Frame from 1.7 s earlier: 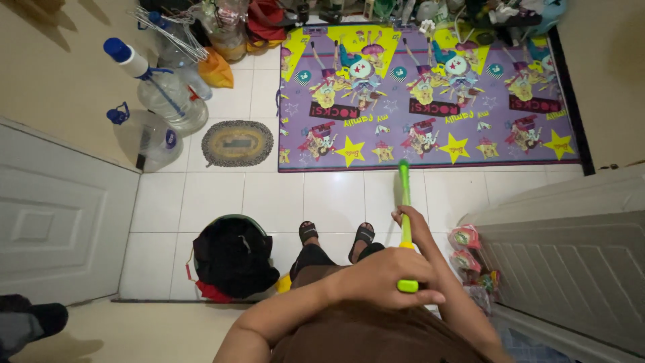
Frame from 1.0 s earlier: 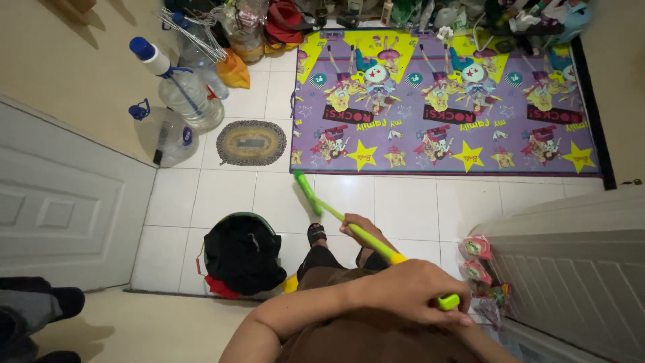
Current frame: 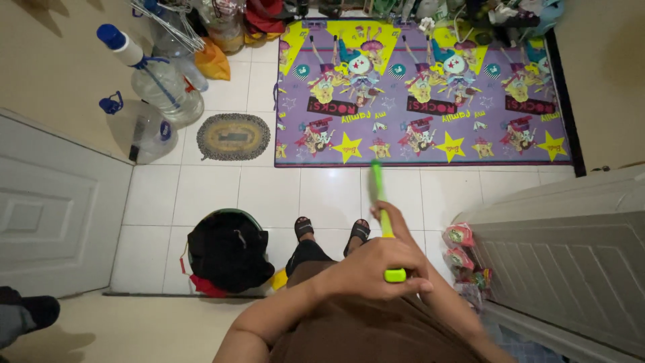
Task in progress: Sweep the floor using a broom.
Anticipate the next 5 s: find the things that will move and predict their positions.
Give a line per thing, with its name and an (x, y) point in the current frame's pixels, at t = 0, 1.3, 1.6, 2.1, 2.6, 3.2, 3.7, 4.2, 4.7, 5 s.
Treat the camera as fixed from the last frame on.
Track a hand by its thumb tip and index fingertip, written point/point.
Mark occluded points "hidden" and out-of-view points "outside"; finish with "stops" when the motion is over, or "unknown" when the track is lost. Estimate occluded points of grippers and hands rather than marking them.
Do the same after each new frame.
green and yellow broom: (385, 220) (398, 222) (382, 224) (353, 228) (385, 213) (369, 219) (352, 223) (386, 208) (377, 214) (356, 220)
left hand: (428, 291)/(421, 281) (416, 288)/(410, 283) (444, 291)/(444, 281) (454, 316)/(462, 296) (401, 268)/(403, 265) (437, 287)/(433, 276) (438, 310)/(454, 288) (403, 256)/(406, 250) (449, 273)/(453, 260) (463, 300)/(468, 279)
right hand: (378, 235)/(379, 205) (386, 209)/(395, 213) (369, 226)/(366, 208) (330, 225)/(331, 218) (381, 201)/(377, 205) (363, 236)/(354, 206) (333, 223)/(334, 212) (380, 200)/(379, 206) (365, 215)/(361, 202) (335, 217)/(335, 208)

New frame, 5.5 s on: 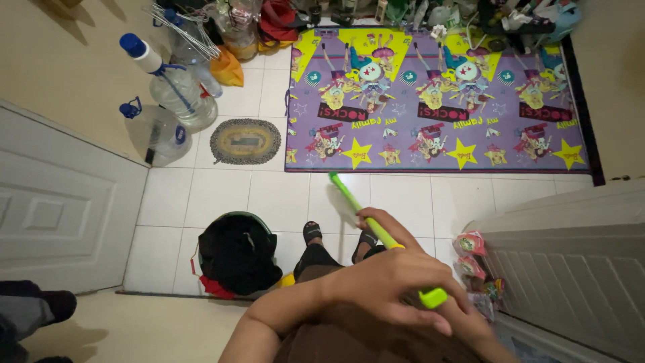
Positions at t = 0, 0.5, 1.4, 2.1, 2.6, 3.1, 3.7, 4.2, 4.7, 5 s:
green and yellow broom: (377, 229) (395, 219) (369, 182) (413, 148) (393, 128) (394, 102) (320, 84) (371, 37) (407, 37) outside
left hand: (443, 337)/(456, 306) (438, 273)/(443, 262) (438, 255)/(445, 239) (476, 165)/(464, 163) (498, 152)/(483, 142) (448, 107)/(441, 104) (391, 93)/(387, 89) (406, 54)/(401, 53) (464, 22)/(457, 26) (462, 8)/(455, 13)
right hand: (366, 249)/(358, 217) (390, 227)/(385, 211) (350, 193)/(346, 182) (412, 163)/(398, 155) (373, 149)/(359, 137) (373, 131)/(365, 121) (319, 100)/(312, 94) (366, 70)/(360, 54) (403, 66)/(393, 59) outside

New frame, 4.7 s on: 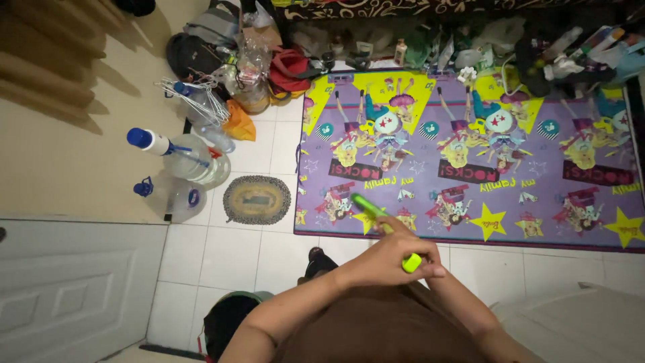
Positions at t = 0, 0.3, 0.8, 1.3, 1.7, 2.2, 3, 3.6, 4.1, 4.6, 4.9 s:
green and yellow broom: (386, 228) (347, 225) (285, 200) (326, 165) (344, 178) (387, 156) (347, 121) (336, 70) (348, 57) (319, 35) (335, 15)
left hand: (441, 275)/(435, 268) (434, 273)/(429, 264) (320, 273)/(325, 252) (366, 209)/(370, 201) (423, 190)/(423, 190) (392, 149)/(392, 159) (408, 132)/(411, 136) (350, 79)/(351, 82) (382, 44)/(376, 53) (359, 10)/(354, 18) outside/(343, 6)
right hand: (387, 238)/(379, 219) (373, 245)/(341, 213) (285, 217)/(281, 192) (324, 192)/(323, 160) (324, 195)/(324, 191) (389, 170)/(385, 175) (335, 145)/(331, 135) (345, 99)/(339, 86) (351, 78)/(345, 72) (322, 64)/(315, 63) (342, 54)/(338, 44)

